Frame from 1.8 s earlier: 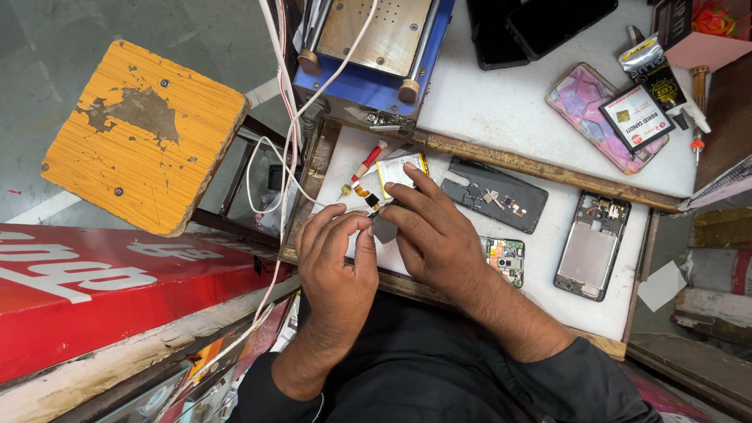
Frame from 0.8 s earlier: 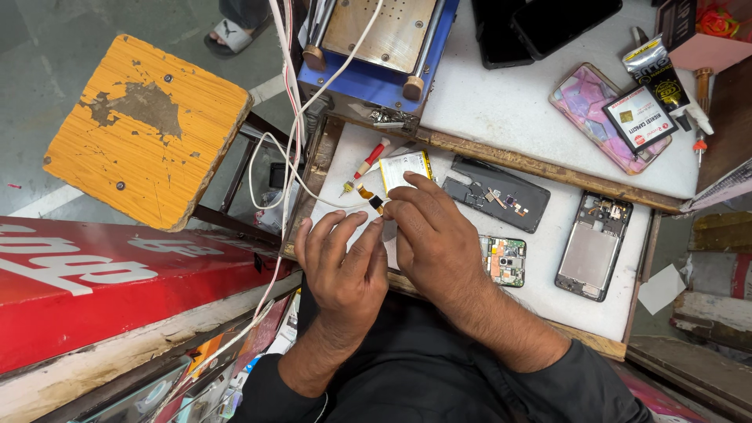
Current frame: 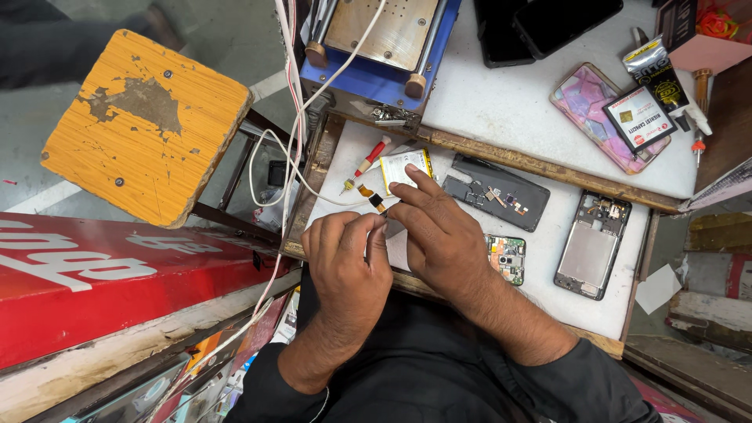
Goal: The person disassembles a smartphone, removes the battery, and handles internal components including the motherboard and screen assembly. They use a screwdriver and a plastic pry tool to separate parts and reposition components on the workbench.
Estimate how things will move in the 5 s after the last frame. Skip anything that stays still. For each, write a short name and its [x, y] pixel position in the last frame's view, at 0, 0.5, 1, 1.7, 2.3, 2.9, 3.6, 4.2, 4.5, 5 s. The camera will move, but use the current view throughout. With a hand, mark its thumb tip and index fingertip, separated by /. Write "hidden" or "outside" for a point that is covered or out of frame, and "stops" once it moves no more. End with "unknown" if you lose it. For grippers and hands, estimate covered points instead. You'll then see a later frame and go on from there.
black phone screen assembly: [390, 221] [391, 222] [397, 226] [410, 225] [426, 236] [418, 239] [424, 226] [428, 223] [430, 202] [381, 211]
small black plastic pry card: hidden hidden hidden hidden hidden hidden hidden outside [566, 74] [350, 252]
left hand: [384, 224]/[377, 217] [386, 228]/[380, 219] [391, 238]/[385, 229] [304, 211]/[297, 224] [416, 277]/[403, 206] [421, 283]/[437, 201] [520, 127]/[545, 45] outside [496, 96]/[515, 56] [340, 263]/[334, 256]
right hand: [419, 219]/[394, 210] [411, 225]/[396, 214] [411, 229]/[403, 223] [411, 237]/[428, 226] [436, 263]/[433, 223] [426, 266]/[434, 260] [436, 249]/[427, 206] [437, 246]/[423, 222] [423, 213]/[439, 172] [377, 233]/[389, 209]

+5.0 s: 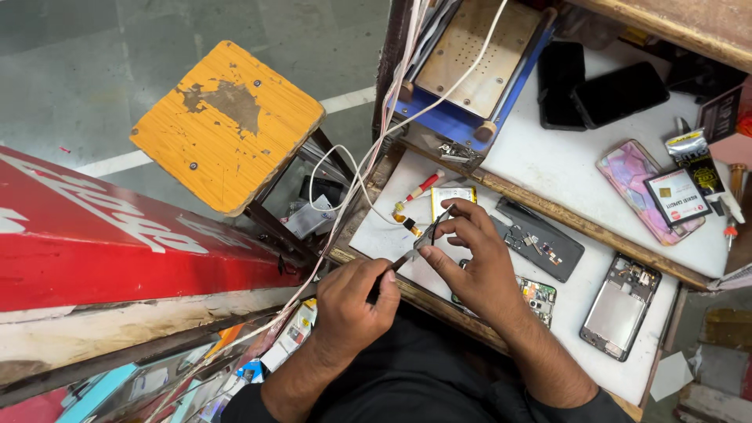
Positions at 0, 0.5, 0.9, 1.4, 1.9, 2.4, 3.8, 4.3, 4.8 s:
black phone screen assembly: [429, 233] [425, 231] [439, 227] [454, 229] [444, 227] [438, 238] [415, 214] [417, 216] [421, 222]
small black plastic pry card: [397, 264] [409, 246] [418, 243] [426, 248] [419, 243] [404, 257] hidden hidden hidden
left hand: [386, 273]/[383, 265] [405, 258]/[400, 251] [411, 260]/[405, 260] [414, 262]/[403, 263] [402, 254]/[397, 254] [395, 265]/[383, 267] [408, 238]/[395, 239] [408, 232]/[397, 236] [414, 243]/[402, 246]
right hand: [422, 252]/[436, 233] [418, 254]/[430, 233] [435, 237]/[447, 225] [476, 219]/[483, 211] [471, 219]/[463, 205] [479, 217]/[466, 212] [394, 235]/[434, 190] [407, 245]/[426, 205] [452, 240]/[435, 216]

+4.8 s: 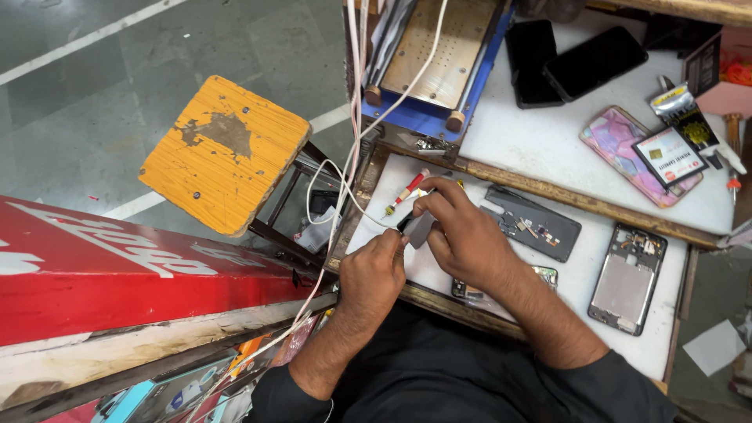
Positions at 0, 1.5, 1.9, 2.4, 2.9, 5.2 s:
black phone screen assembly: [410, 219] [412, 209] [418, 210] [416, 211] [420, 212] [440, 229]
left hand: [406, 240]/[395, 244] [398, 232]/[390, 233] [396, 238]/[395, 235] [399, 245]/[396, 247] [403, 250]/[399, 249] [428, 233]/[434, 229]
right hand: [442, 233]/[422, 211] [400, 243]/[428, 197] [406, 237]/[431, 204] [420, 238]/[435, 214] [425, 239]/[446, 223] outside

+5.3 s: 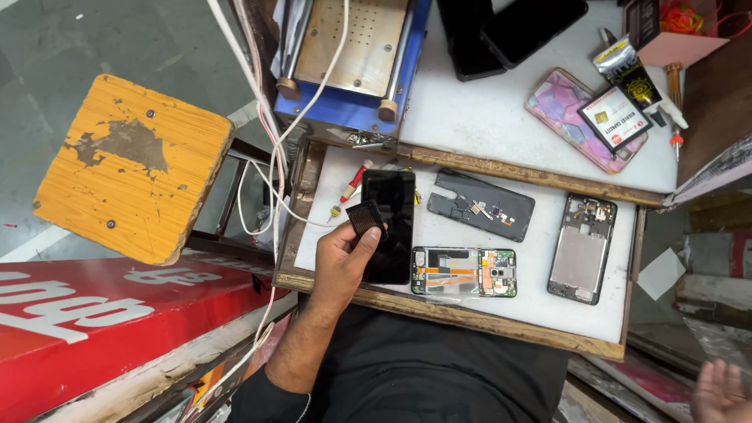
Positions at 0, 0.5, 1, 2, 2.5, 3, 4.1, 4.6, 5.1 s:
black phone screen assembly: [388, 226] [391, 228] [406, 238] [429, 243] [401, 252] [503, 301] [479, 235] [465, 220] [407, 229]
small black plastic pry card: [365, 219] [367, 220] [380, 230] [320, 238] stops
left hand: [376, 232]/[383, 225] [380, 234]/[389, 228] [392, 242]/[403, 237] [315, 247]/[304, 246] [361, 252]/[419, 240] [481, 353]/[490, 294] [465, 293]/[488, 240] [438, 259]/[466, 219] [361, 218]/[429, 203]
right hand: outside [572, 326]/[569, 326] [477, 351]/[480, 333] [469, 298]/[459, 274] [445, 310]/[429, 284] [553, 297]/[539, 241] [488, 372]/[495, 338] [466, 384]/[466, 350] [489, 315]/[482, 317]

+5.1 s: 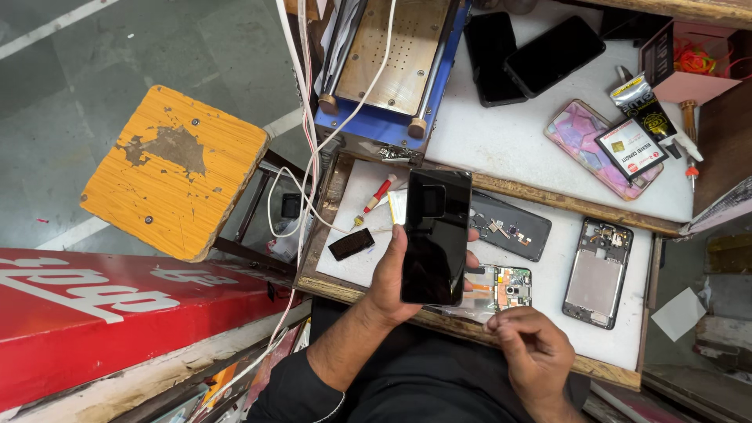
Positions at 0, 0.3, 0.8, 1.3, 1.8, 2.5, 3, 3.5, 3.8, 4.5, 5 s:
black phone screen assembly: [436, 237] [442, 241] [459, 269] [460, 291] [461, 314] [547, 331] [579, 324] [540, 319] [440, 353] [487, 377] [446, 363]
small black plastic pry card: [350, 243] [350, 243] [350, 243] [350, 243] [350, 243] [359, 244] [355, 251] [370, 173] [366, 185] stops
white charging cable: [305, 199] [305, 199] [305, 199] [305, 199] [305, 199] [305, 199] [301, 212] [299, 197] [317, 212] stops
left hand: [394, 223]/[458, 215] [404, 224]/[468, 223] [445, 262]/[473, 245] [444, 285]/[466, 272] [446, 299]/[471, 296] [355, 246]/[348, 218] [350, 255]/[349, 234] [371, 200]/[363, 170] [406, 351]/[452, 293] [382, 252]/[374, 246] [398, 253]/[398, 235]
right hand: [510, 329]/[503, 331] [500, 321]/[490, 316] [466, 312]/[470, 293] [460, 328]/[476, 298] [470, 346]/[468, 344] [562, 358]/[558, 353] [598, 351]/[591, 346] [558, 349]/[549, 329] [461, 354]/[452, 348] [507, 382]/[502, 387] [466, 364]/[461, 370]

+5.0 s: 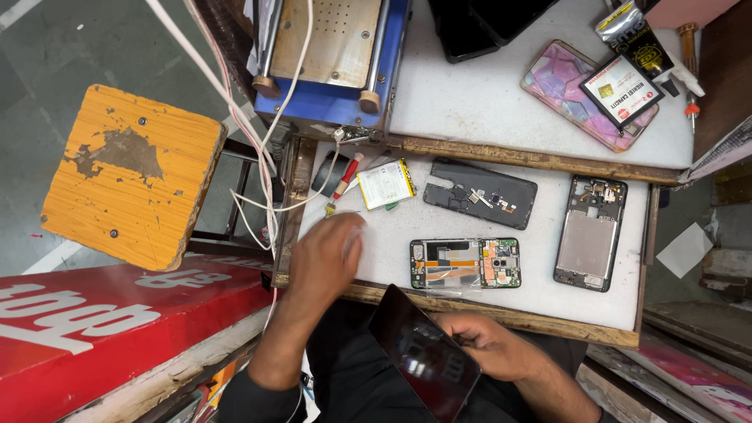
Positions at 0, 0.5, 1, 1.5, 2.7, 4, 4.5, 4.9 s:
black phone screen assembly: [424, 352] [429, 321] [421, 291] [404, 297] [420, 369] [443, 385] [450, 374] [449, 266]
white phone battery with yellow edge: [385, 184] [385, 184] [385, 184] [402, 172] [471, 250] [478, 251] [492, 244] [492, 244]
left hand: [365, 243]/[363, 225] [408, 351]/[430, 295] [408, 325]/[417, 267] [397, 187]/[402, 158] [460, 281]/[488, 263] [459, 283]/[485, 268] [463, 296]/[489, 265] [430, 292]/[445, 231]
right hand: [443, 352]/[441, 357] [457, 312]/[450, 313] [463, 290]/[463, 284] [454, 322]/[456, 326] [466, 385]/[467, 385] [492, 370]/[486, 373] [501, 352]/[494, 354] [475, 255]/[472, 262]

